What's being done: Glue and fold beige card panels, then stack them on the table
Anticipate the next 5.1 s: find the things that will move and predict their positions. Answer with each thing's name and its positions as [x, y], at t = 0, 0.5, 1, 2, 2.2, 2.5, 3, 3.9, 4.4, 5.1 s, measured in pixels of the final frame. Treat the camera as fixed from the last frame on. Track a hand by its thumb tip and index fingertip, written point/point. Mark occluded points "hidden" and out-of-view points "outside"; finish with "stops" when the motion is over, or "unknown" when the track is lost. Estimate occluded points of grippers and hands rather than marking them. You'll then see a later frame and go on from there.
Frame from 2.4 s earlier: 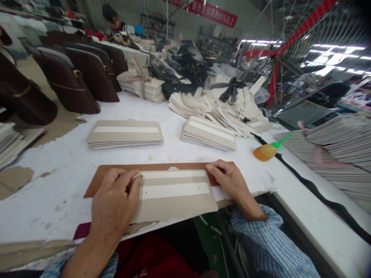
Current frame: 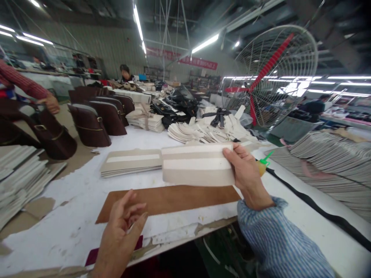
beige card panel: [198, 165] [205, 153] [200, 157] stops
beige card panel: [132, 159] [132, 159] [133, 160] [134, 155] [134, 183] [160, 215] [170, 211] [166, 212] [167, 216] [164, 220]
glue bottle with green nozzle: [261, 167] [261, 167] [261, 167] [261, 167] [261, 167] [261, 167] [261, 167] [249, 164] [190, 186] [165, 185]
left hand: [142, 211]/[133, 192] [147, 214]/[144, 197] [148, 220]/[149, 200] [151, 221]/[156, 208] [156, 233]/[161, 224] [175, 272]/[183, 263] [172, 228]/[172, 214] [172, 227]/[173, 214] [177, 230]/[174, 218] [179, 231]/[175, 220]
right hand: [223, 149]/[222, 149] [223, 145]/[225, 147] [162, 167]/[158, 163] [162, 152]/[159, 155] [179, 170]/[174, 173] [208, 222]/[202, 219] [242, 196]/[243, 184] [241, 167]/[250, 162] [189, 188]/[192, 176] [159, 194]/[164, 181]

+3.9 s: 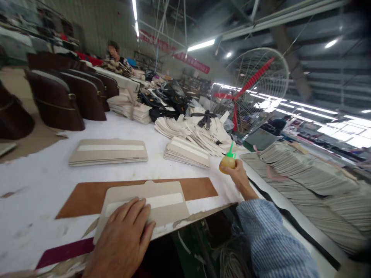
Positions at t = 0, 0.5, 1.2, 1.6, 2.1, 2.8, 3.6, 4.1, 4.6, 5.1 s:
beige card panel: [146, 206] [138, 214] [133, 218] [133, 218] [136, 216] [139, 214] [141, 213] [143, 212] [144, 210] [147, 208]
glue bottle with green nozzle: [228, 164] [172, 181] [143, 180] [135, 178] [130, 175] [138, 170] [141, 169] [147, 168] [170, 167] [192, 168]
left hand: [150, 221]/[153, 209] [155, 225]/[154, 212] [157, 225]/[154, 214] [157, 224]/[153, 213] [156, 224]/[154, 212] [156, 225]/[153, 212] [155, 224]/[153, 211] [154, 224]/[153, 210] stops
right hand: [221, 167]/[229, 163] [173, 182]/[177, 171] [140, 187]/[147, 174] [134, 184]/[136, 172] [130, 181]/[129, 169] [138, 179]/[138, 167] [142, 177]/[141, 167] [148, 176]/[147, 166] [167, 175]/[169, 166] [187, 175]/[191, 169]

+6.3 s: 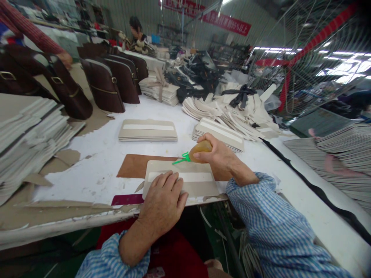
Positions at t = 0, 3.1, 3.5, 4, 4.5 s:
glue bottle with green nozzle: [201, 151] [272, 155] stops
narrow white strip: hidden hidden hidden [200, 189] [185, 172]
left hand: [184, 192]/[183, 181] [180, 190]/[181, 180] [172, 189]/[172, 173] [168, 187]/[166, 181] [157, 173]/[156, 170]
right hand: [195, 156]/[199, 145] [283, 123]/[278, 127] [294, 148]/[293, 152] [237, 185]/[236, 187] [214, 167]/[214, 166]

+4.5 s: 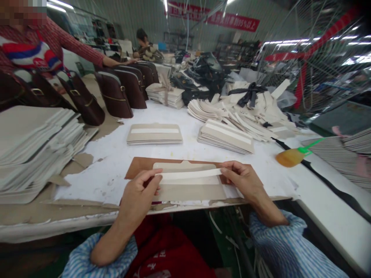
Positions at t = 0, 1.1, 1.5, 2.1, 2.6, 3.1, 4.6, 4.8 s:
beige card panel: [188, 184] [186, 180] [186, 177] [189, 174] [188, 174] [189, 174] [191, 178] [192, 176]
narrow white strip: [190, 175] [187, 168] [187, 169] [185, 167] [185, 167] [184, 167] [192, 166] [191, 166]
left hand: [162, 175]/[162, 172] [155, 168]/[153, 162] [157, 169]/[154, 161] [158, 166]/[160, 168] [157, 166]/[158, 167] [157, 166]/[158, 168] [174, 176]/[174, 170] [173, 176]/[172, 170]
right hand: [220, 169]/[221, 169] [212, 166]/[215, 168] [213, 167]/[216, 169] [212, 166]/[214, 166] [213, 167]/[215, 166] [214, 167]/[215, 166] [224, 174]/[213, 170] [224, 175]/[212, 170]

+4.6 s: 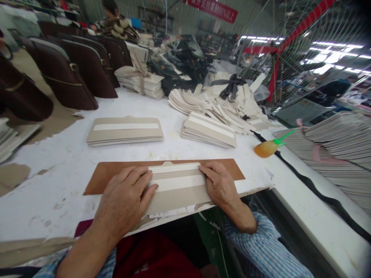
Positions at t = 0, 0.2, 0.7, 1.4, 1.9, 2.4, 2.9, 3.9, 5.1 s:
beige card panel: [173, 188] [173, 185] [172, 185] [167, 185] [170, 188] [168, 197] [172, 216] [208, 128] [204, 127]
narrow white strip: [174, 168] [174, 166] [173, 165] [164, 166] [169, 169] [169, 178] [164, 191] [207, 120] [205, 118]
left hand: [153, 184]/[152, 175] [152, 184]/[151, 175] [153, 183]/[151, 175] [156, 183]/[154, 172] [155, 181]/[150, 177] [146, 194]/[134, 174] [136, 194]/[117, 171] [136, 194]/[128, 177] [140, 199]/[138, 185]
right hand: [209, 173]/[197, 169] [209, 174]/[196, 169] [213, 173]/[199, 168] [188, 176]/[179, 174] [201, 173]/[193, 175] [199, 178]/[199, 163] [198, 168]/[197, 165] [214, 120]/[215, 116] [148, 138]/[154, 140]

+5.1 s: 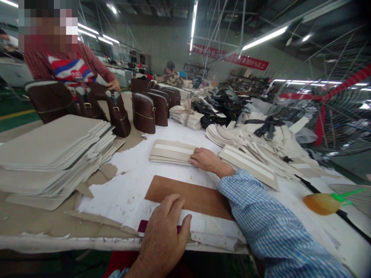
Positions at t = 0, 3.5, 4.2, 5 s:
beige card panel: [175, 151] hidden [208, 220] [208, 219]
glue bottle with green nozzle: [322, 203] [270, 188] [229, 190] [207, 181]
right hand: [190, 160]/[193, 163] [285, 185]/[269, 182] [221, 194]/[229, 180] [198, 187]/[205, 174]

